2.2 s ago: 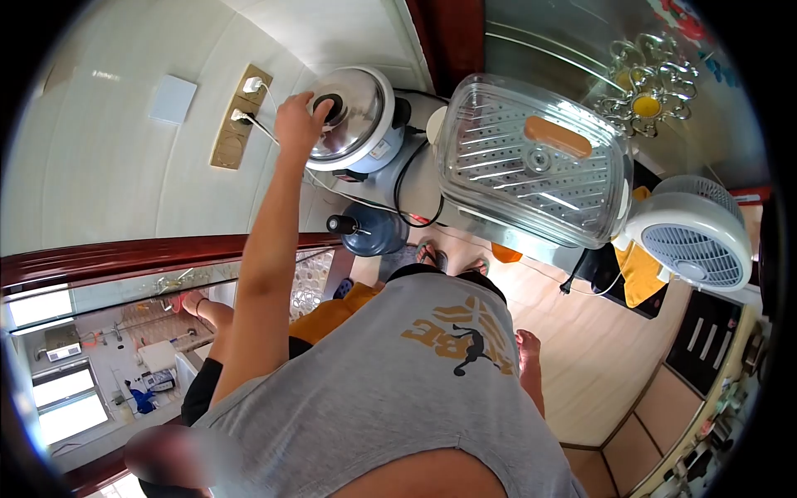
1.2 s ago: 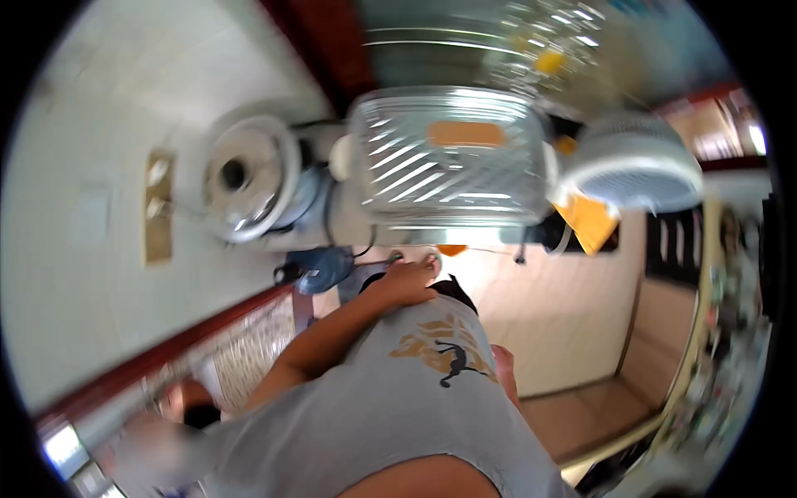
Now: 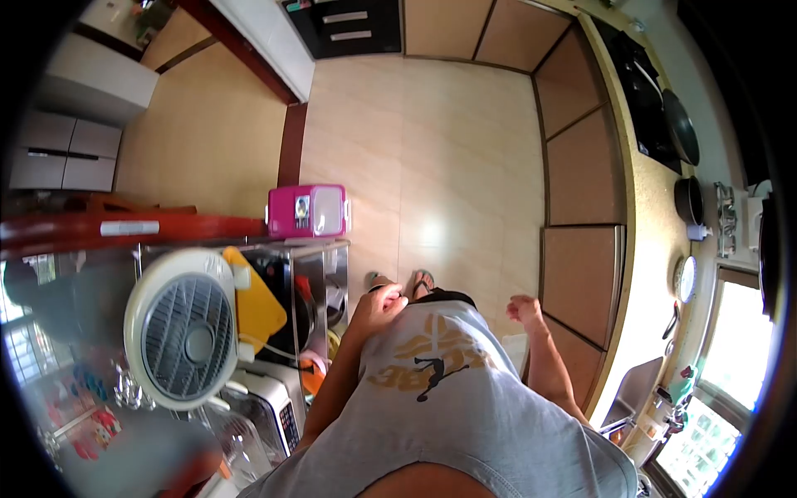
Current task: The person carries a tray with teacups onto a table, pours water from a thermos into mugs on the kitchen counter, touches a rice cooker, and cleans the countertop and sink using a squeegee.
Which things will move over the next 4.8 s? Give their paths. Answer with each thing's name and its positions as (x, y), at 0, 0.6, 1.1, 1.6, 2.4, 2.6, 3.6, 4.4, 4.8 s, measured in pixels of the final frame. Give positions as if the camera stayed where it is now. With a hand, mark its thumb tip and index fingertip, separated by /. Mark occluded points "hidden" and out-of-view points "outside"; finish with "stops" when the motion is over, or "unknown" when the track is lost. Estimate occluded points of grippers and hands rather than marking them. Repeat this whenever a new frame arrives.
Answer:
left hand: (406, 301)/(400, 285) (395, 119)/(394, 121) (411, 54)/(408, 60) outside/(417, 5) outside outside outside outside outside
right hand: (514, 297)/(510, 299) (493, 207)/(489, 210) (493, 173)/(495, 177) (506, 41)/(504, 46) (442, 3)/(442, 10) (439, 0)/(439, 6) (449, 1)/(449, 7) (453, 6)/(453, 11) (457, 11)/(455, 16)

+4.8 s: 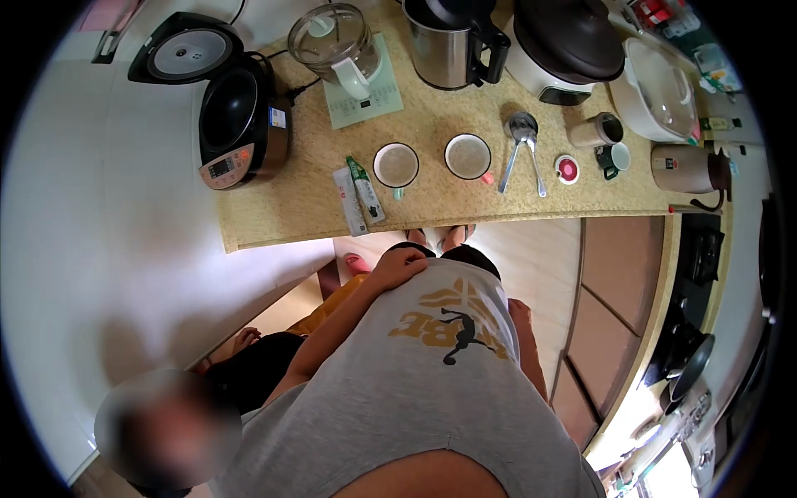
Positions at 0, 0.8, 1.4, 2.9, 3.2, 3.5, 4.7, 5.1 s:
left hand: (425, 264)/(424, 260) (433, 284)/(430, 288) (433, 287)/(428, 278) (579, 382)/(577, 374) (570, 398)/(569, 388) (561, 448)/(560, 441) (585, 469)/(584, 462) (573, 477)/(572, 472)
right hand: (508, 300)/(505, 299) (469, 353)/(466, 351) (464, 378)/(462, 375) (504, 428)/(503, 425) (481, 419)/(481, 415) (483, 446)/(483, 444) (610, 465)/(614, 464) (621, 450)/(623, 449)

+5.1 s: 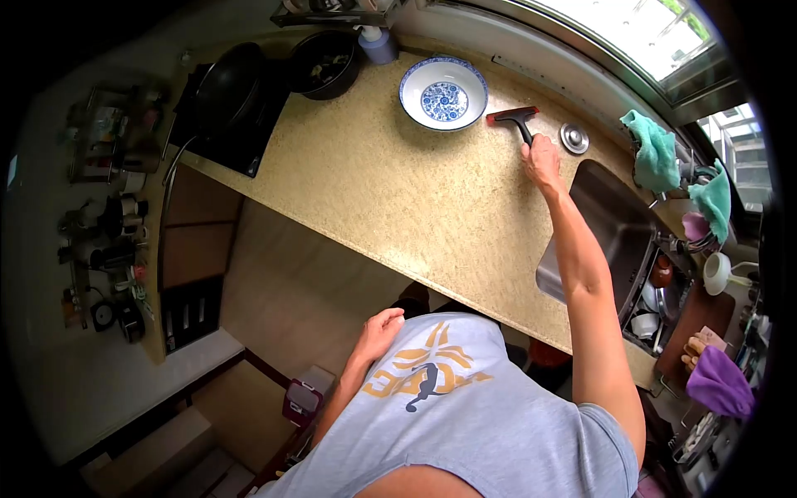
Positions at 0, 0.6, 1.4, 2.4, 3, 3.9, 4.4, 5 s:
black and red squeegee: (518, 122) (572, 201) (548, 166) (459, 201) (407, 190) (606, 252) (582, 262) (340, 174)
left hand: (402, 321)/(402, 313) (414, 303)/(414, 295) (407, 308)/(407, 300) (392, 307)/(392, 298) (382, 311)/(383, 303) (427, 306)/(426, 297) (406, 310)/(406, 300) (364, 310)/(366, 302)
right hand: (522, 151)/(532, 143) (585, 226)/(590, 216) (567, 187)/(569, 180) (488, 218)/(491, 218) (435, 193)/(437, 187) (604, 272)/(594, 273) (593, 276)/(588, 287) (355, 176)/(366, 172)

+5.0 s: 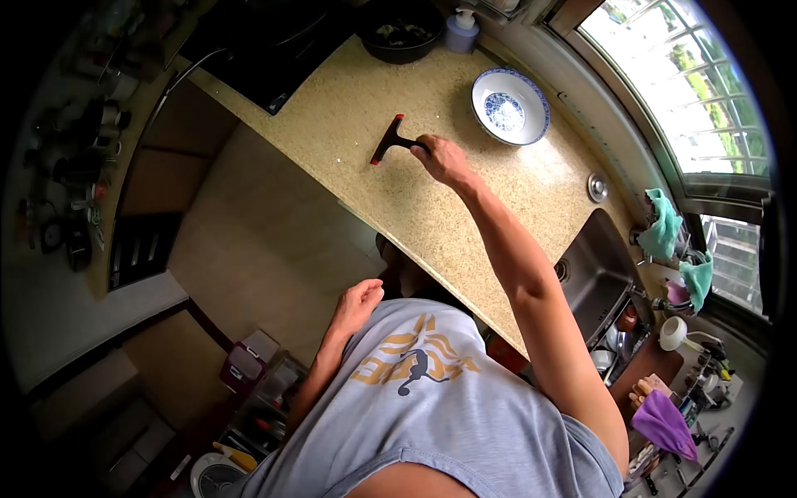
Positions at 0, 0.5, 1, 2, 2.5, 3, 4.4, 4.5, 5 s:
black and red squeegee: (396, 141) (516, 185) (603, 283) (390, 191) (546, 261) (573, 287) (524, 311) (520, 312) (551, 317)
left hand: (381, 292)/(379, 283) (403, 287)/(402, 280) (450, 292)/(445, 283) (409, 306)/(405, 295) (425, 298)/(422, 288) (449, 303)/(445, 292) (434, 299)/(432, 292) stops
right hand: (414, 149)/(422, 149) (536, 202)/(535, 198) (608, 300)/(600, 301) (408, 200)/(413, 196) (564, 281)/(566, 273) (582, 301)/(573, 311) (548, 312)/(547, 306) (544, 309)/(542, 304) (572, 315)/(572, 314)

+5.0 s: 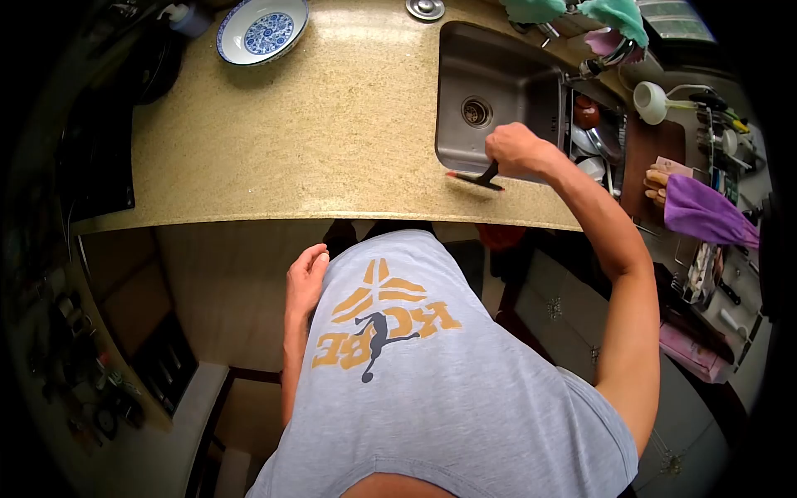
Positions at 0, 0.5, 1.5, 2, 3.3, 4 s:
black and red squeegee: (482, 178) (512, 173) (354, 124) (414, 96) (204, 114) (508, 112)
left hand: (325, 256)/(324, 248) (332, 246)/(331, 238) outside unknown
right hand: (507, 160)/(506, 158) (534, 162)/(533, 159) (388, 126)/(390, 120) (449, 101)/(448, 94) (222, 111)/(234, 104) (518, 126)/(516, 132)

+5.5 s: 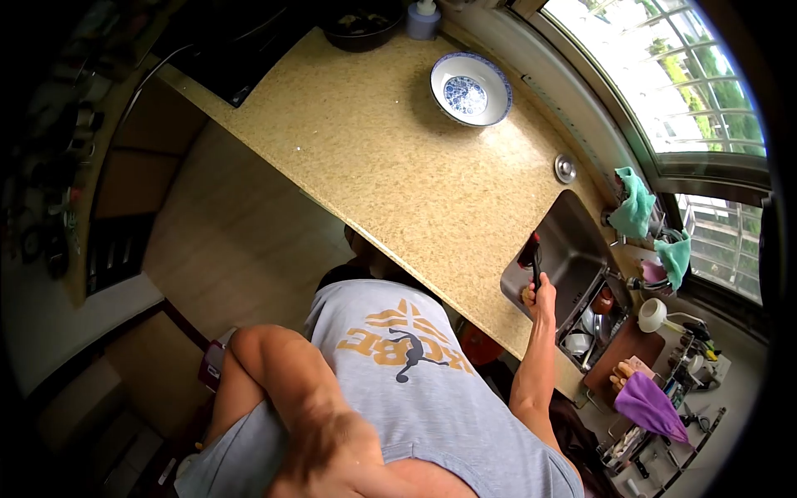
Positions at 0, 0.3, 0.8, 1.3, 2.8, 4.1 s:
black and red squeegee: (533, 255) (513, 190) (506, 171) (542, 254) (523, 243) (325, 150)
right hand: (543, 272)/(533, 280) (521, 213)/(520, 220) (518, 185)/(524, 189) (551, 273)/(541, 280) (537, 263)/(541, 257) (338, 163)/(346, 160)

